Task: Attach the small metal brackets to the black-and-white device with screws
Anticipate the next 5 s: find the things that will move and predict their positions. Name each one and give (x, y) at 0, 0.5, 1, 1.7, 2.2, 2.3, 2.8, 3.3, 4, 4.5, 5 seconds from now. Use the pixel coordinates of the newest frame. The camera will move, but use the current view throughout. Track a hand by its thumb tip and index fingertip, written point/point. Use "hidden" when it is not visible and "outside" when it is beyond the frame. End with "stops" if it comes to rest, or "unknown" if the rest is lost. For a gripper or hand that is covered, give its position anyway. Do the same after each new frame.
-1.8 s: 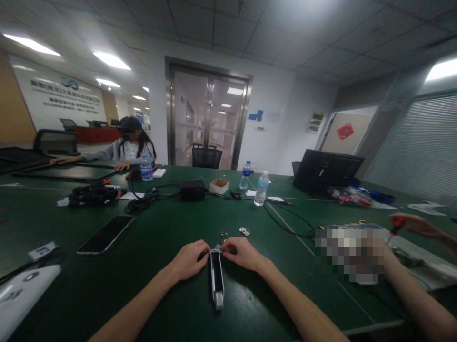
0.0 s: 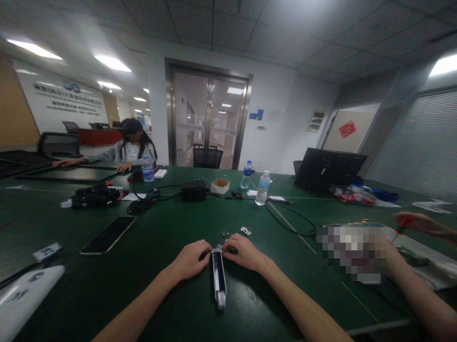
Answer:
right hand: (224, 256)/(223, 253) (225, 255)/(223, 252) (224, 255)/(223, 253) (246, 236)/(243, 238) (243, 246)/(239, 243) (241, 246)/(237, 245) (240, 244)/(240, 246) (227, 244)/(227, 245) (217, 251)/(217, 251) (216, 251)/(217, 250) (226, 247)/(224, 248)

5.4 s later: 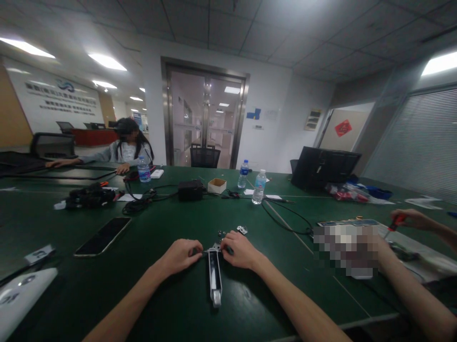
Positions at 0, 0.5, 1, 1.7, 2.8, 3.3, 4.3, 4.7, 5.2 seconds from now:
right hand: (224, 251)/(221, 251) (221, 251)/(221, 252) (231, 236)/(225, 230) (231, 236)/(228, 239) (227, 241)/(224, 243) (215, 248)/(213, 252) (219, 248)/(219, 250) (221, 250)/(220, 252) (221, 251)/(219, 252)

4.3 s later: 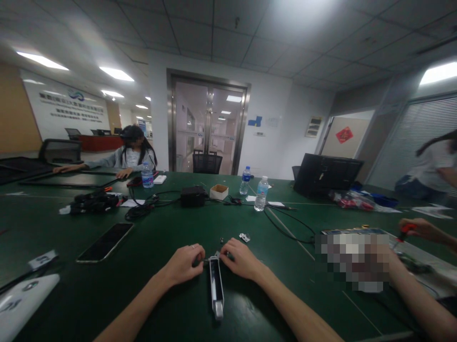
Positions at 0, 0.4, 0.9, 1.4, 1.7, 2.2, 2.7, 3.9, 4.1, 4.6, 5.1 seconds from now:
right hand: (221, 256)/(222, 258) (223, 258)/(223, 260) (224, 259)/(222, 260) (231, 247)/(226, 244) (233, 247)/(225, 245) (233, 248)/(228, 249) (234, 251)/(231, 251) (233, 251)/(232, 251) (233, 251)/(232, 252) (234, 251)/(231, 251) (235, 248)/(230, 247)

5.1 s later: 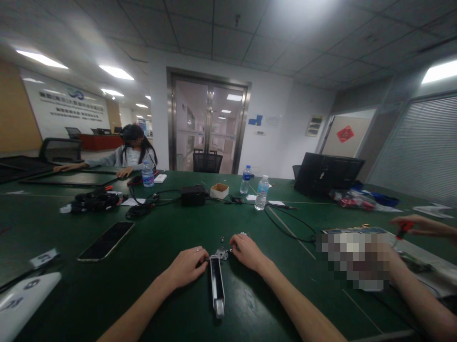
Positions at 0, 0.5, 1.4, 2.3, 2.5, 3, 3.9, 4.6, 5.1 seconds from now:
right hand: (235, 247)/(231, 246) (222, 251)/(218, 252) (219, 255)/(216, 255) (227, 260)/(224, 260) (227, 260)/(224, 260) (227, 260)/(225, 260) (226, 260)/(225, 260) (233, 246)/(231, 247) (234, 251)/(232, 252)

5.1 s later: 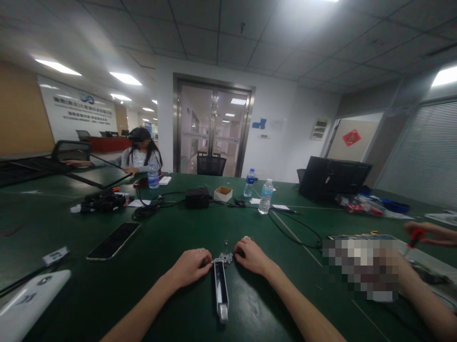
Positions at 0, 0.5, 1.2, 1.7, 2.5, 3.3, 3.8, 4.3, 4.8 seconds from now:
left hand: (211, 265)/(210, 265) (210, 266)/(211, 265) (209, 266)/(210, 265) (213, 264)/(213, 262) (214, 269)/(216, 267) (210, 262)/(210, 264) (203, 254)/(204, 256) stops
right hand: (237, 255)/(236, 255) (234, 258)/(233, 257) (231, 259)/(229, 259) (229, 260)/(227, 260) (224, 264)/(223, 264) (222, 263)/(222, 263) (232, 249)/(232, 251) (244, 246)/(240, 246) (235, 257)/(231, 256)

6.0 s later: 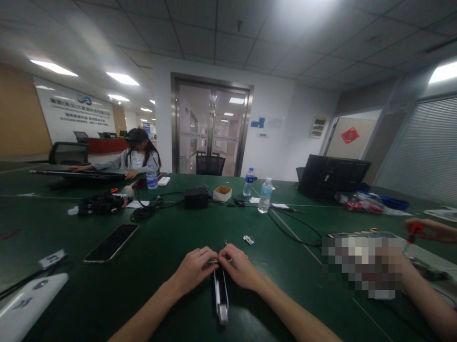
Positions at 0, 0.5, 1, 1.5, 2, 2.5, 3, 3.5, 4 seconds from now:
right hand: (221, 258)/(220, 262) (220, 260)/(219, 264) (222, 261)/(219, 261) (224, 260)/(221, 262) (225, 260)/(220, 262) (226, 265)/(221, 262) (228, 266)/(222, 263) (234, 252)/(232, 247) (235, 251)/(231, 248)

